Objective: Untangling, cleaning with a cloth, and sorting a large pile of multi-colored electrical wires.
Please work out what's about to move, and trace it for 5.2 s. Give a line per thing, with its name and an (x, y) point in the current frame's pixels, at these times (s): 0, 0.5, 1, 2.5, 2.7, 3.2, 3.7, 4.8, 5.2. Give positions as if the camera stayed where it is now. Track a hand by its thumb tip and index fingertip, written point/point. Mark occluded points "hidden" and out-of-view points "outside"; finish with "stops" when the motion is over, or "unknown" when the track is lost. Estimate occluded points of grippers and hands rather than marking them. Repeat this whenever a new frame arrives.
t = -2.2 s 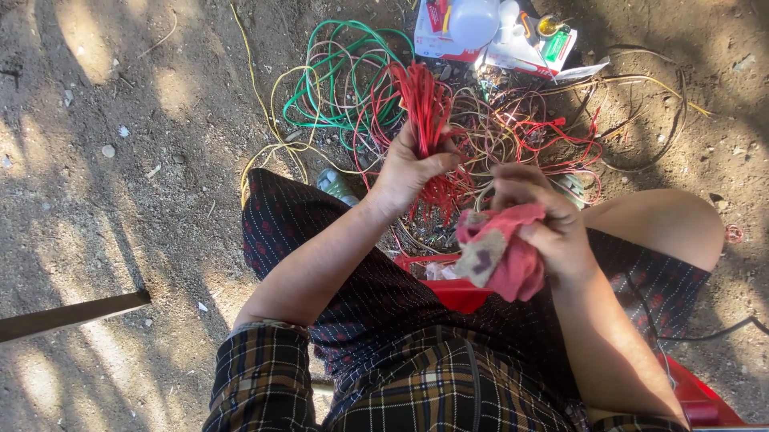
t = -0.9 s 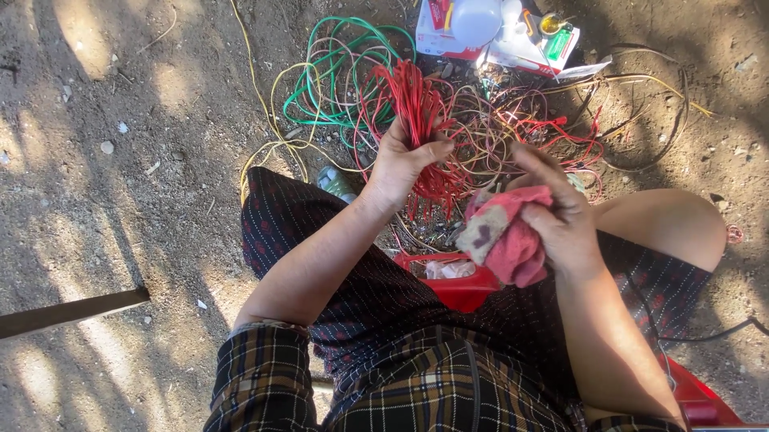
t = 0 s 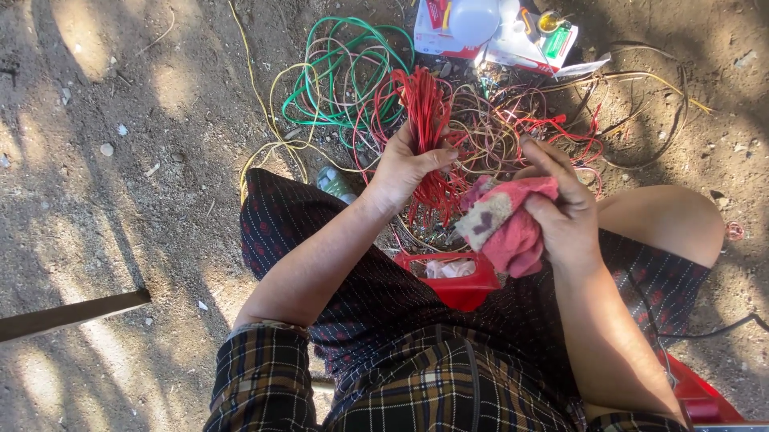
coil of red wire: (427, 134) (427, 133) (444, 135) (430, 134) (428, 135) (433, 132) (437, 137) (437, 145) (431, 146)
pink and beige cloth: (506, 224) (479, 240) (473, 240) (479, 231) (482, 227) (471, 239) (468, 232) (470, 235) (479, 224)
left hand: (459, 154)/(446, 127) (462, 156)/(449, 130) (473, 177)/(464, 148) (462, 160)/(448, 135) (463, 157)/(447, 134) (465, 165)/(450, 142) stops
right hand: (522, 196)/(525, 149) (492, 215)/(485, 161) (486, 214)/(481, 155) (494, 199)/(484, 152) (504, 196)/(499, 140) (488, 209)/(479, 151) (486, 202)/(474, 154) (482, 204)/(474, 148) (498, 196)/(482, 148)

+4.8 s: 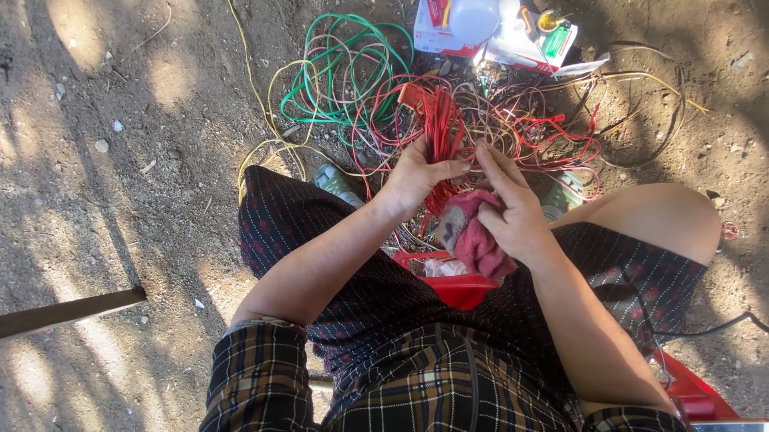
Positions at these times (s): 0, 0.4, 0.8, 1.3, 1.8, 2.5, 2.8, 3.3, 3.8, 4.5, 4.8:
coil of red wire: (440, 142) (433, 143) (420, 137) (435, 141) (414, 134) (390, 106) (408, 108) (412, 119) (419, 154) (359, 107) (319, 99)
pink and beige cloth: (472, 233) (481, 221) (500, 216) (476, 228) (553, 200) (601, 206) (502, 218) (480, 258) (540, 233) (544, 237) (541, 230)
left hand: (471, 166)/(458, 143) (469, 163)/(455, 143) (452, 148)/(437, 132) (465, 165)/(455, 143) (420, 125)/(407, 110) (363, 96)/(360, 85) (365, 103)/(366, 102) (373, 123)/(375, 99) (377, 179)/(391, 148) (318, 95)/(309, 77) (307, 83)/(299, 77)
right hand: (485, 202)/(478, 145) (501, 193)/(485, 145) (522, 185)/(520, 135) (484, 197)/(483, 160) (581, 155)/(583, 149) (645, 186)/(620, 153) (526, 182)/(532, 162) (468, 224)/(460, 162) (549, 196)/(548, 128) (549, 193)/(539, 179) (552, 184)/(547, 175)

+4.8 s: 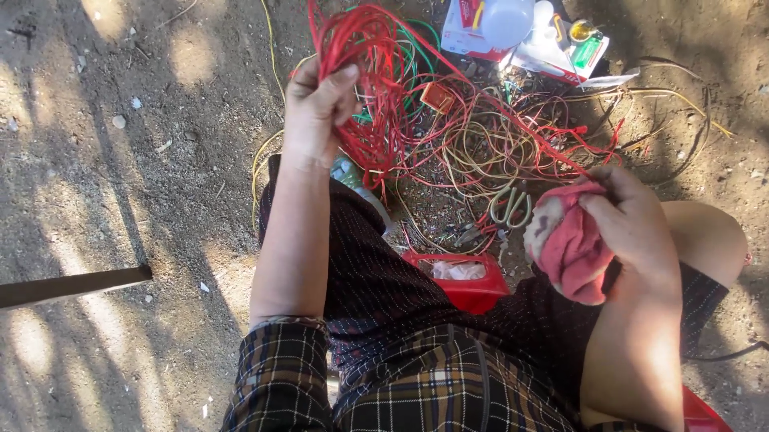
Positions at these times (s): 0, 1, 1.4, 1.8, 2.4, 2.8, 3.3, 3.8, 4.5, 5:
coil of red wire: (364, 90) (374, 111) (393, 102) (390, 105) (462, 137) (464, 130) (485, 143) (459, 148) (321, 116) (354, 109)
pink and beige cloth: (570, 240) (694, 213) (687, 205) (654, 187) (521, 186) (546, 171) (528, 192) (631, 160) (737, 100) (630, 121)
left hand: (354, 72)/(346, 66) (394, 101)/(385, 77) (374, 85)/(370, 70) (414, 101)/(401, 77) (489, 164)/(471, 139) (496, 165)/(481, 141) (510, 186)/(497, 155) (466, 158)/(460, 107) (263, 71)/(263, 68) (355, 84)/(337, 69)
right hand: (586, 195)/(580, 185) outside/(759, 169) (767, 170)/(759, 160) (713, 193)/(700, 146) (595, 150)/(552, 132) (625, 144)/(542, 123) (523, 166)/(524, 174) (681, 183)/(650, 135) (729, 133)/(707, 125) (636, 103)/(672, 86)

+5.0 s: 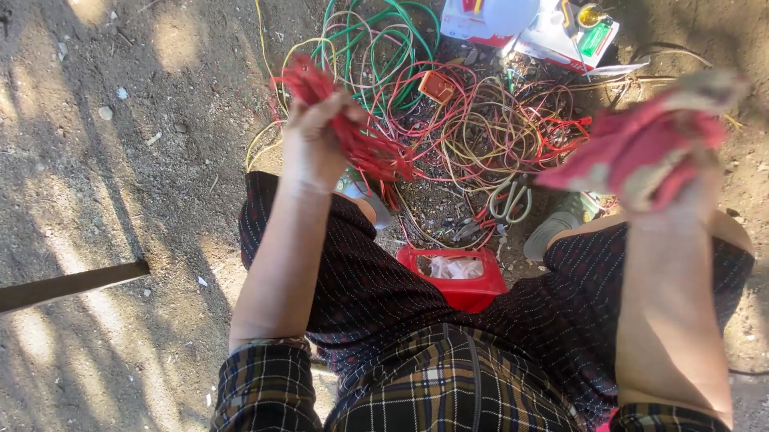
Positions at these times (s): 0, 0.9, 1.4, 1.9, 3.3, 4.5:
coil of red wire: (346, 122) (459, 186) hidden hidden (535, 126) (528, 302)
pink and beige cloth: (646, 144) (597, 146) (671, 133) (678, 141) outside (759, 188)
left hand: (346, 96)/(326, 79) (471, 180)/(485, 147) unknown
right hand: (654, 127)/(695, 107) (647, 140)/(629, 113) (733, 94)/(704, 94) (734, 115)/(714, 89) outside outside

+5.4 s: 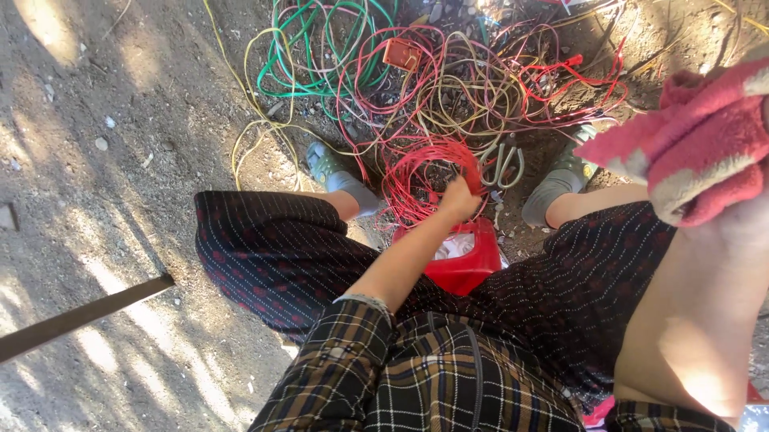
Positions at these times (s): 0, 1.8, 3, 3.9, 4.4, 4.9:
coil of red wire: (433, 180) (455, 191) stops
pink and beige cloth: (685, 142) (665, 333) (418, 162) stops
left hand: (481, 197)/(468, 184) (467, 112)/(470, 113) (416, 163)/(418, 157) (417, 153)/(414, 135) (430, 179)/(431, 149) (423, 165)/(427, 159)
right hand: (700, 212)/(650, 151) (740, 228)/(744, 223) (447, 168)/(438, 157) (429, 172)/(428, 172) (440, 166)/(437, 161) (430, 166)/(428, 162)

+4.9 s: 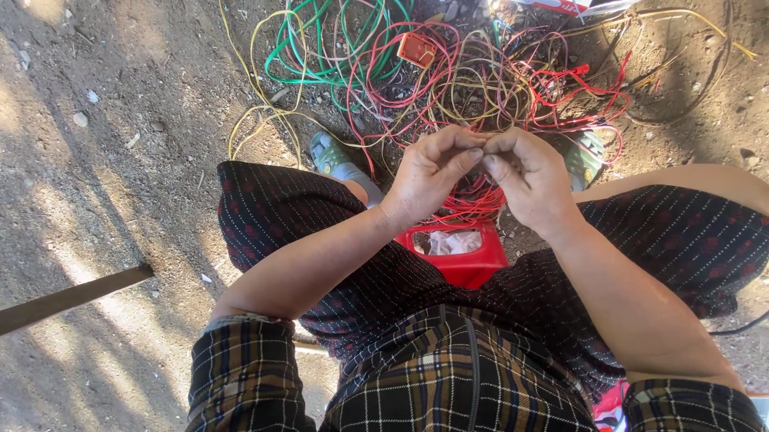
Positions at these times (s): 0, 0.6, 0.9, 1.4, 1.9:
thin short wire piece: (483, 148) (484, 139) (461, 143) (414, 80) (434, 73)
left hand: (481, 152)/(485, 147) (482, 146)/(484, 132) (460, 142)/(459, 138) (407, 85)/(410, 84) (430, 83)/(427, 81)
right hand: (486, 155)/(483, 150) (490, 137)/(488, 132) (464, 155)/(470, 145) (535, 164)/(535, 159) (504, 166)/(519, 164)

